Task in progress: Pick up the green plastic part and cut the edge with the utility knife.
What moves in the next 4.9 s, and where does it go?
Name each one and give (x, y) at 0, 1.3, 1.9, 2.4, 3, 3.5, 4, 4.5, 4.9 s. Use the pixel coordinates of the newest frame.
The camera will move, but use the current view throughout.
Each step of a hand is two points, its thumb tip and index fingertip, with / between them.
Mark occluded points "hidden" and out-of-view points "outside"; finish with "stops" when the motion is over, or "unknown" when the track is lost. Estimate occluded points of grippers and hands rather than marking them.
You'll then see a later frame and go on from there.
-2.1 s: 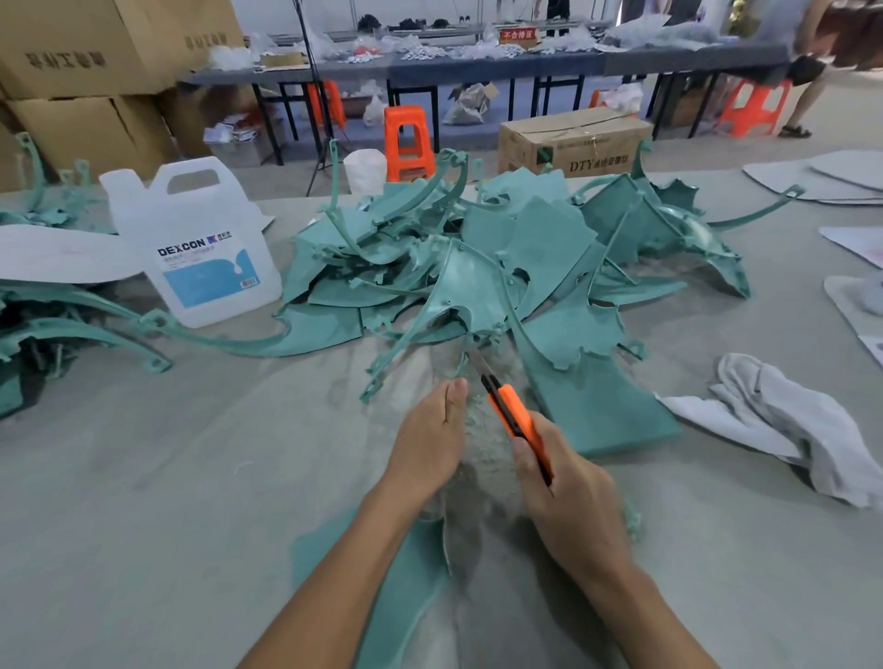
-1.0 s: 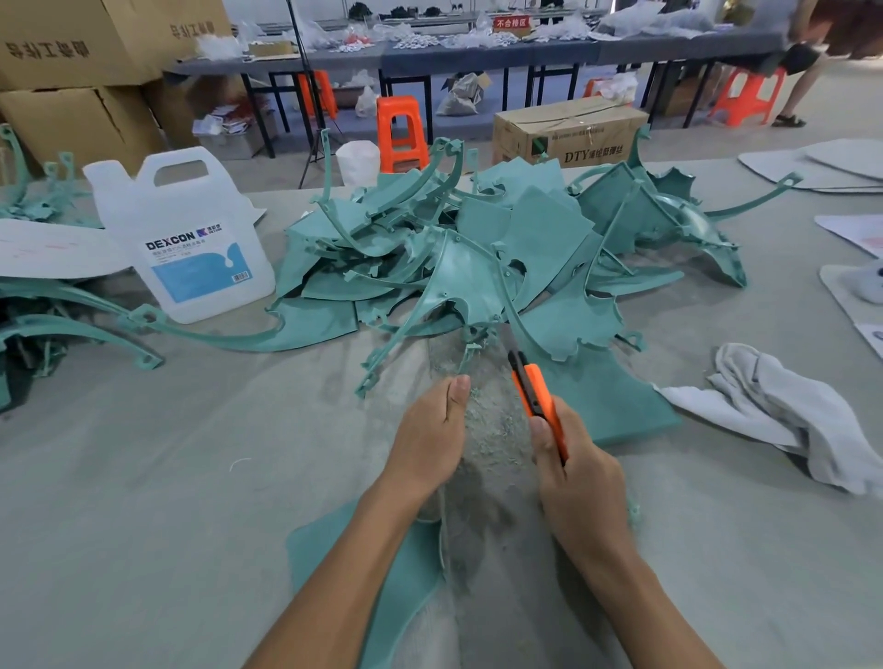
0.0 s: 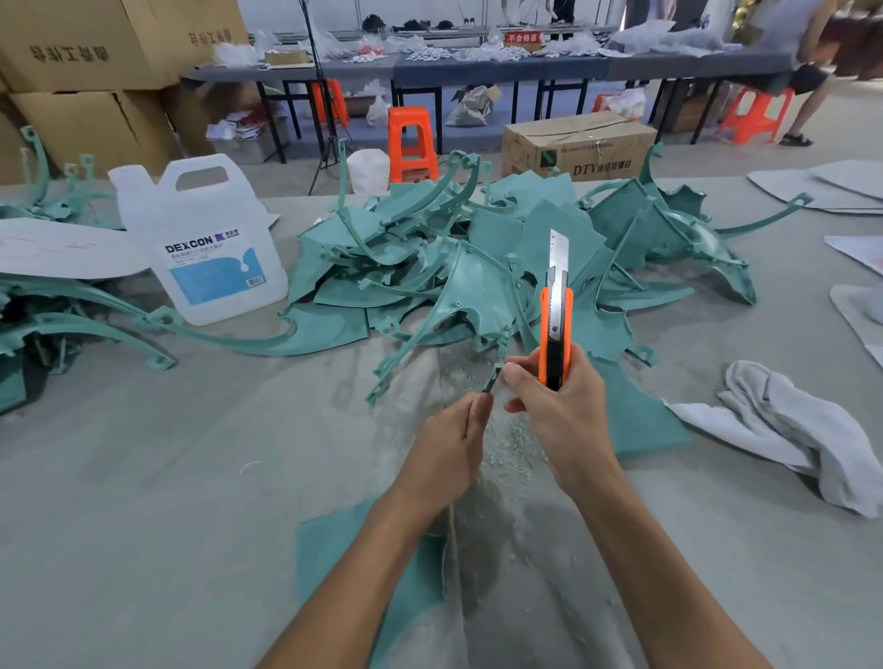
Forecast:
orange utility knife: (556, 324) (565, 379) (572, 384) (545, 434) (594, 397) (597, 458) (504, 510) (494, 500) (511, 485)
green plastic part: (392, 566) (390, 565) (389, 567) (390, 570) (392, 572) (387, 581) (401, 525) (403, 524) (386, 475)
left hand: (491, 391)/(483, 434) (497, 412)/(492, 440) (490, 410)/(486, 438) (493, 406)/(483, 448) (492, 407)/(486, 447) (405, 527)/(378, 472) (421, 602)/(385, 476) (418, 603)/(386, 478) (374, 532)/(382, 471)
right hand: (505, 366)/(524, 363) (524, 418)/(529, 398) (544, 436)/(563, 436) (554, 465)/(583, 479) (584, 426)/(605, 453) (565, 499)/(584, 495) (515, 537)/(543, 524) (513, 518)/(539, 498) (531, 513)/(560, 505)

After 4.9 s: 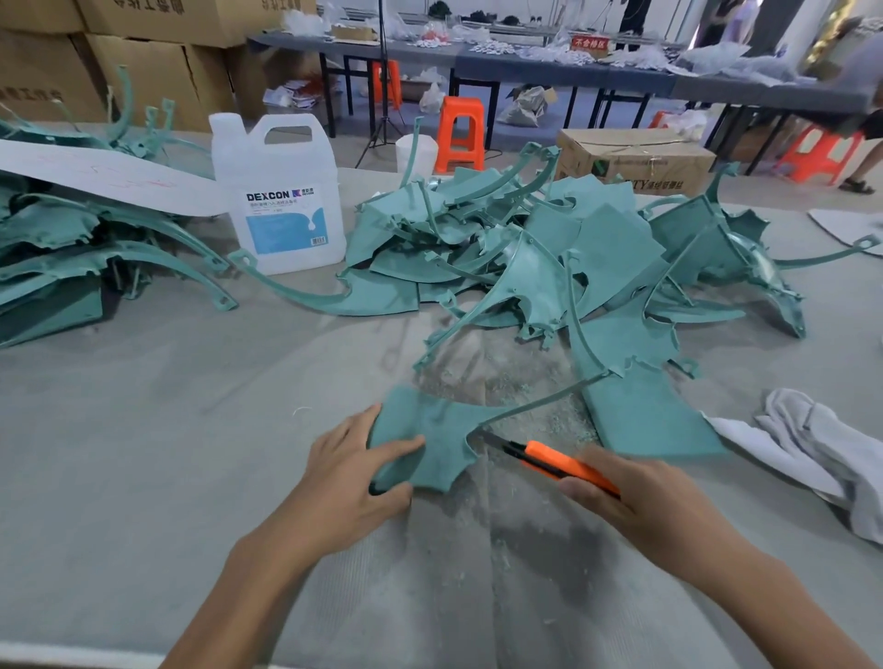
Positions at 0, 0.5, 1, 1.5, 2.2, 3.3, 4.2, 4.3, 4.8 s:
orange utility knife: (553, 462) (529, 460) (546, 454) (532, 501) (557, 478) (620, 514) (592, 477) (626, 449) (572, 478)
green plastic part: (430, 436) (426, 439) (424, 448) (432, 446) (433, 450) (484, 452) (482, 447) (489, 444) (465, 437)
left hand: (415, 485)/(425, 432) (419, 490)/(427, 438) (430, 505)/(418, 448) (455, 503)/(417, 468) (457, 510)/(426, 457) (483, 455)/(481, 441) (478, 452)/(466, 470) (482, 453)/(474, 457) (465, 446)/(433, 476)
right hand: (573, 488)/(597, 489) (547, 479)/(564, 466) (563, 485)/(579, 485) (552, 521)/(570, 519) (570, 506)/(595, 517) (629, 561)/(609, 505) (589, 503)/(572, 439) (624, 477)/(610, 422) (565, 492)/(555, 435)

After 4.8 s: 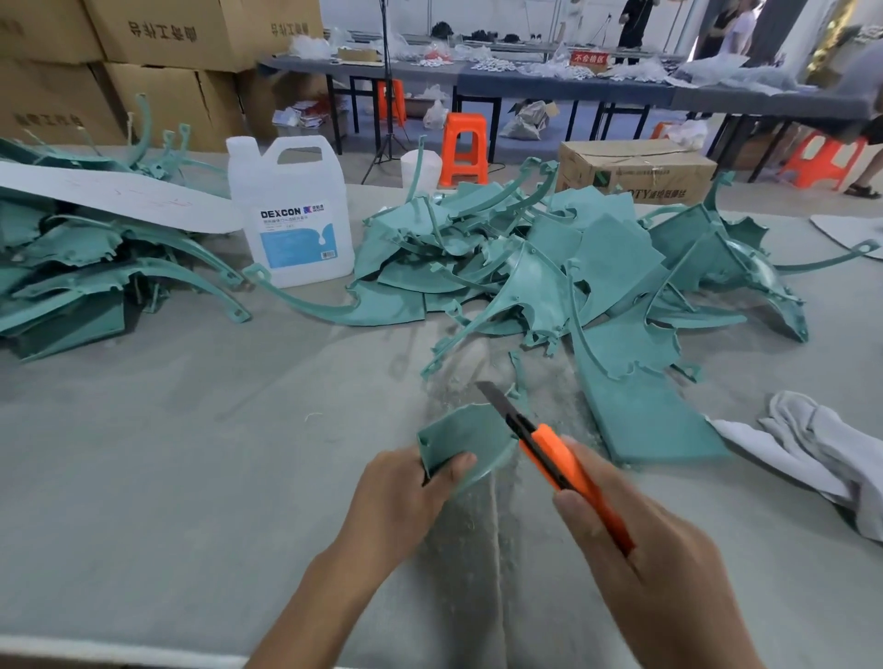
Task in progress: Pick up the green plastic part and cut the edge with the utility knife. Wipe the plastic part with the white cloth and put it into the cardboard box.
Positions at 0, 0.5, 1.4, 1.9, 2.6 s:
orange utility knife: (563, 466) (495, 476) (583, 494) (624, 517) hidden
green plastic part: (469, 440) (475, 431) (455, 433) (448, 423) (455, 399)
white cloth: (818, 452) (818, 452) (818, 452) (787, 428) (533, 331)
left hand: (469, 448)/(439, 479) (466, 446)/(436, 485) (451, 442)/(456, 452) (449, 424)/(445, 404) (444, 405)/(464, 362)
right hand: (564, 487)/(553, 434) (511, 498)/(513, 441) (604, 503)/(602, 490) (793, 455)/(808, 426) (548, 368)/(546, 317)

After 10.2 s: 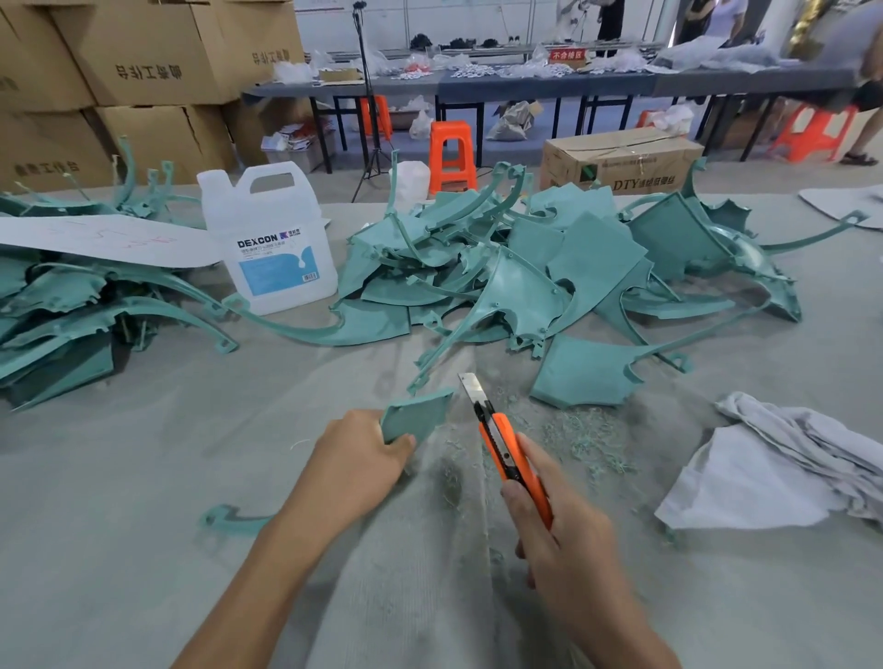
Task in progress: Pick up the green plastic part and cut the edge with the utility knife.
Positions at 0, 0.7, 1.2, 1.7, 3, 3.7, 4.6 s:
orange utility knife: (506, 454) (472, 437) (462, 426) (439, 423) (517, 428) (445, 444) (443, 455)
green plastic part: (414, 419) (400, 415) (397, 414) (390, 417) (448, 481) (390, 433) (360, 447)
left hand: (404, 433)/(391, 456) (393, 444)/(380, 461) (389, 446)/(375, 462) (388, 446)/(377, 464) (397, 501)/(435, 435) (382, 467)/(382, 440) (360, 464)/(365, 504)
right hand: (505, 490)/(509, 432) (470, 461)/(479, 411) (454, 459)/(466, 398) (430, 460)/(450, 401) (501, 433)/(498, 439) (428, 487)/(438, 446) (446, 495)/(438, 443)

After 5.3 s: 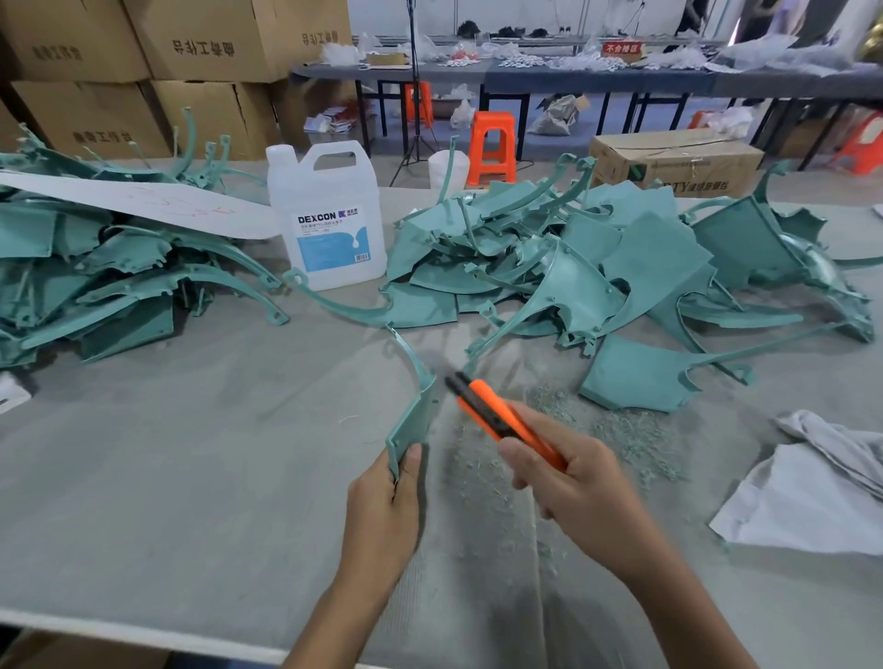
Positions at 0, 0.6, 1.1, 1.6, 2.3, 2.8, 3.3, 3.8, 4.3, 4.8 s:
orange utility knife: (497, 414) (505, 402) (558, 415) (555, 419) (518, 509) (527, 492) (541, 486) (539, 497) (521, 497) (523, 483)
green plastic part: (413, 425) (411, 425) (405, 418) (395, 444) (424, 453) (421, 454) (428, 464) stops
left hand: (412, 446)/(418, 478) (410, 440)/(418, 473) (405, 421)/(382, 377) (375, 477)/(374, 457) (456, 504)/(415, 447) (452, 507)/(413, 451) (466, 503)/(415, 472) (462, 512)/(407, 431) (461, 514)/(408, 429) (463, 506)/(406, 425)
right hand: (504, 445)/(496, 401) (513, 427)/(498, 393) (560, 444)/(562, 409) (558, 449)/(556, 410) (539, 533)/(533, 513) (546, 524)/(535, 497) (556, 511)/(544, 493) (561, 521)/(549, 510) (539, 513)/(532, 511) (535, 509)/(530, 496)

